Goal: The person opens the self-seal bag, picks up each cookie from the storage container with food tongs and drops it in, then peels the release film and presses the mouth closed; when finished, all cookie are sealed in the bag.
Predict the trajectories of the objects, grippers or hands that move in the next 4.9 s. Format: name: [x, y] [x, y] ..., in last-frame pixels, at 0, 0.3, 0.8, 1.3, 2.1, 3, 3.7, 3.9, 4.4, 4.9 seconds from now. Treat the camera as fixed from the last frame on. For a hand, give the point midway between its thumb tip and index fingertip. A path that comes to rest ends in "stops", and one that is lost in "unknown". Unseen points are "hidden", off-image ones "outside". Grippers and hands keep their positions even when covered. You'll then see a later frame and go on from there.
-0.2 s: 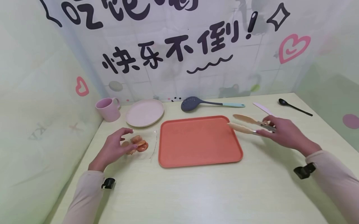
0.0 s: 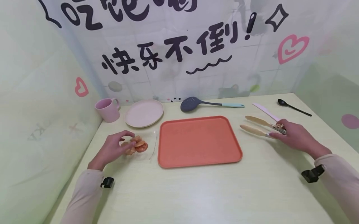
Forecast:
left hand: [135, 140] [143, 131] [153, 132] [152, 134] [152, 133] stops
right hand: [275, 131] [276, 134] [275, 132] [216, 127] [151, 131] [148, 132] [151, 132] [150, 132] [158, 130] [149, 132]

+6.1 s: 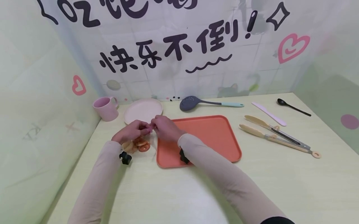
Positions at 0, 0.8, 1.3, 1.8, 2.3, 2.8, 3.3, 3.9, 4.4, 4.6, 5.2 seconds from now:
clear self-seal bag of cookies: [139, 146] [139, 146] [140, 146] [139, 146] [138, 142] [139, 142] [139, 143] [140, 143] [139, 142] [138, 140] [141, 131]
thin clear release film strip: [154, 144] [155, 144] [155, 144] [154, 143] [159, 137] [180, 142] [279, 158] [262, 144] [266, 150] stops
left hand: [151, 132] [151, 133] [151, 132] [148, 132] [138, 124] [137, 122] [138, 123] [140, 122] [138, 120] [136, 118] [131, 108]
right hand: [153, 129] [151, 135] [154, 133] [155, 131] [168, 135] [204, 151] [281, 144] [282, 146] [284, 157] [245, 149] [162, 139]

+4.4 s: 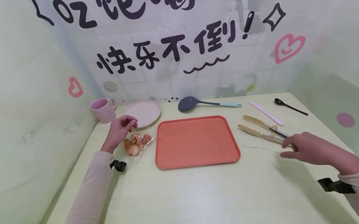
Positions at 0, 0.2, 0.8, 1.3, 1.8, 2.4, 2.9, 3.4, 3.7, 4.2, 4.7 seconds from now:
clear self-seal bag of cookies: [137, 144] [136, 141] [139, 132] [152, 136] [171, 129] [188, 134] [193, 142] [193, 142] [190, 144] [191, 139] [172, 143]
left hand: [136, 121] [134, 119] [130, 110] [141, 106] [148, 107] [165, 115] [167, 130] [168, 135] [170, 130] [170, 133] [168, 127]
right hand: [282, 156] [244, 149] [161, 140] [168, 128] [183, 117] [201, 111] [212, 126] [213, 126] [211, 127] [205, 128] [190, 135]

